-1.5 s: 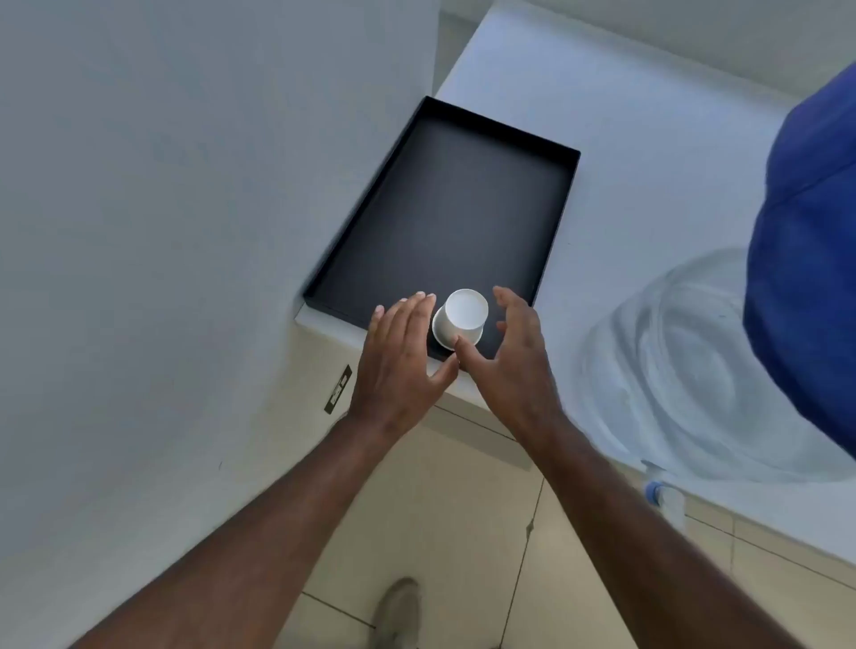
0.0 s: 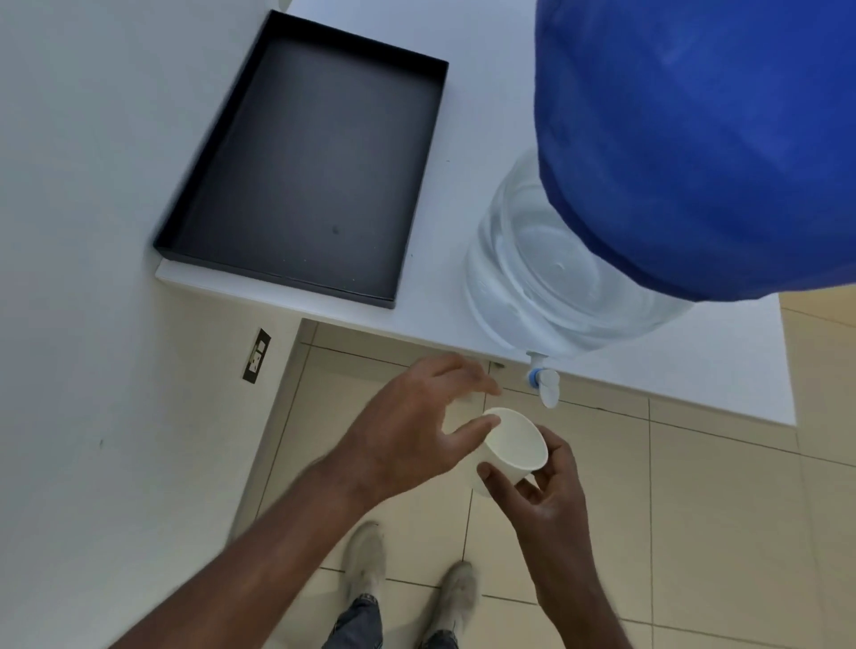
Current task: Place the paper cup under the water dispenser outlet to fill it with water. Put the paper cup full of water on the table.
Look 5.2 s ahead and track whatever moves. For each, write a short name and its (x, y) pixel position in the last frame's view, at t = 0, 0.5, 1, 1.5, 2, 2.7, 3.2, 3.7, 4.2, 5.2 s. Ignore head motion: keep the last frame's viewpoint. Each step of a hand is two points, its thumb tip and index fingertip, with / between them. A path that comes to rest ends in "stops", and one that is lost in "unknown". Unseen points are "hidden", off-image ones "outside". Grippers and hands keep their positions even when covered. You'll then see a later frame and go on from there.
white paper cup: (510, 448) (530, 428) (533, 401) (531, 396) (536, 395) (536, 396) (536, 396) (536, 397) (543, 402) (816, 355)
white dispenser tap lever: (548, 388) (548, 388) (555, 386) (557, 377) (556, 378) (558, 376) (560, 376) (560, 378) (553, 392) (615, 376)
left hand: (499, 420)/(502, 383) (548, 422)/(561, 372) (558, 401)/(563, 371) (560, 376)/(563, 368) (558, 376)/(564, 367) (557, 376)/(563, 367) (558, 378)/(565, 368) (555, 381)/(565, 370) (533, 408)/(545, 398) (745, 355)/(755, 313)
right hand: (483, 479)/(515, 435) (494, 439)/(534, 412) (499, 402)/(541, 383) (503, 404)/(545, 383) (510, 403)/(553, 382) (510, 404)/(552, 384) (510, 405)/(553, 382) (509, 404)/(550, 383) (511, 406)/(556, 388) (778, 355)/(838, 341)

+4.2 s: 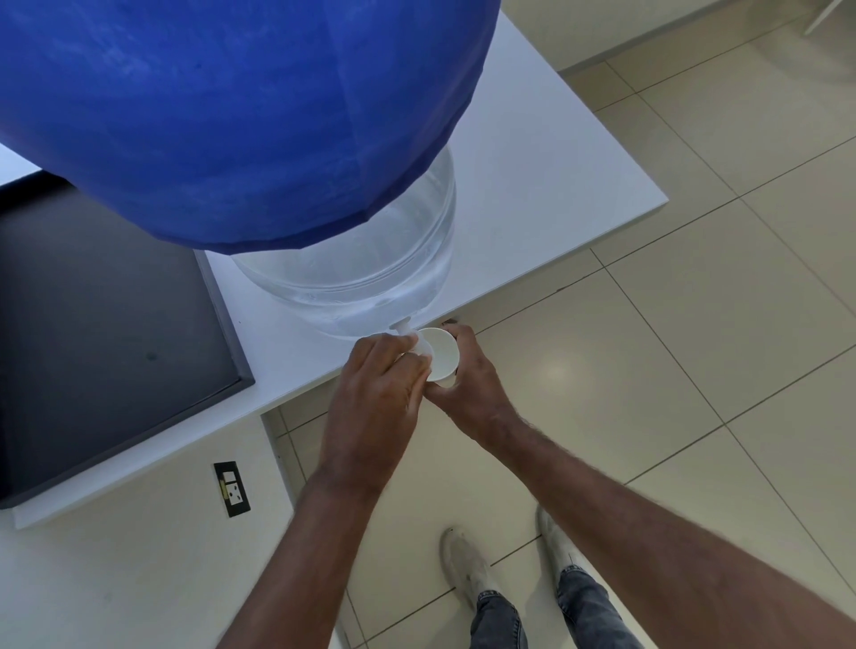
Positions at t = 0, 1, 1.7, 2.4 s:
white paper cup: (437, 356) (616, 136) (556, 71) (558, 68)
white dispenser tap lever: (421, 349) (446, 300) hidden hidden
left hand: (418, 375)/(419, 359) (558, 184)/(540, 142) (515, 137)/(472, 105) (511, 141)/(470, 113)
right hand: (415, 381)/(435, 337) (587, 162)/(624, 110) (539, 92)/(562, 53) (541, 88)/(563, 47)

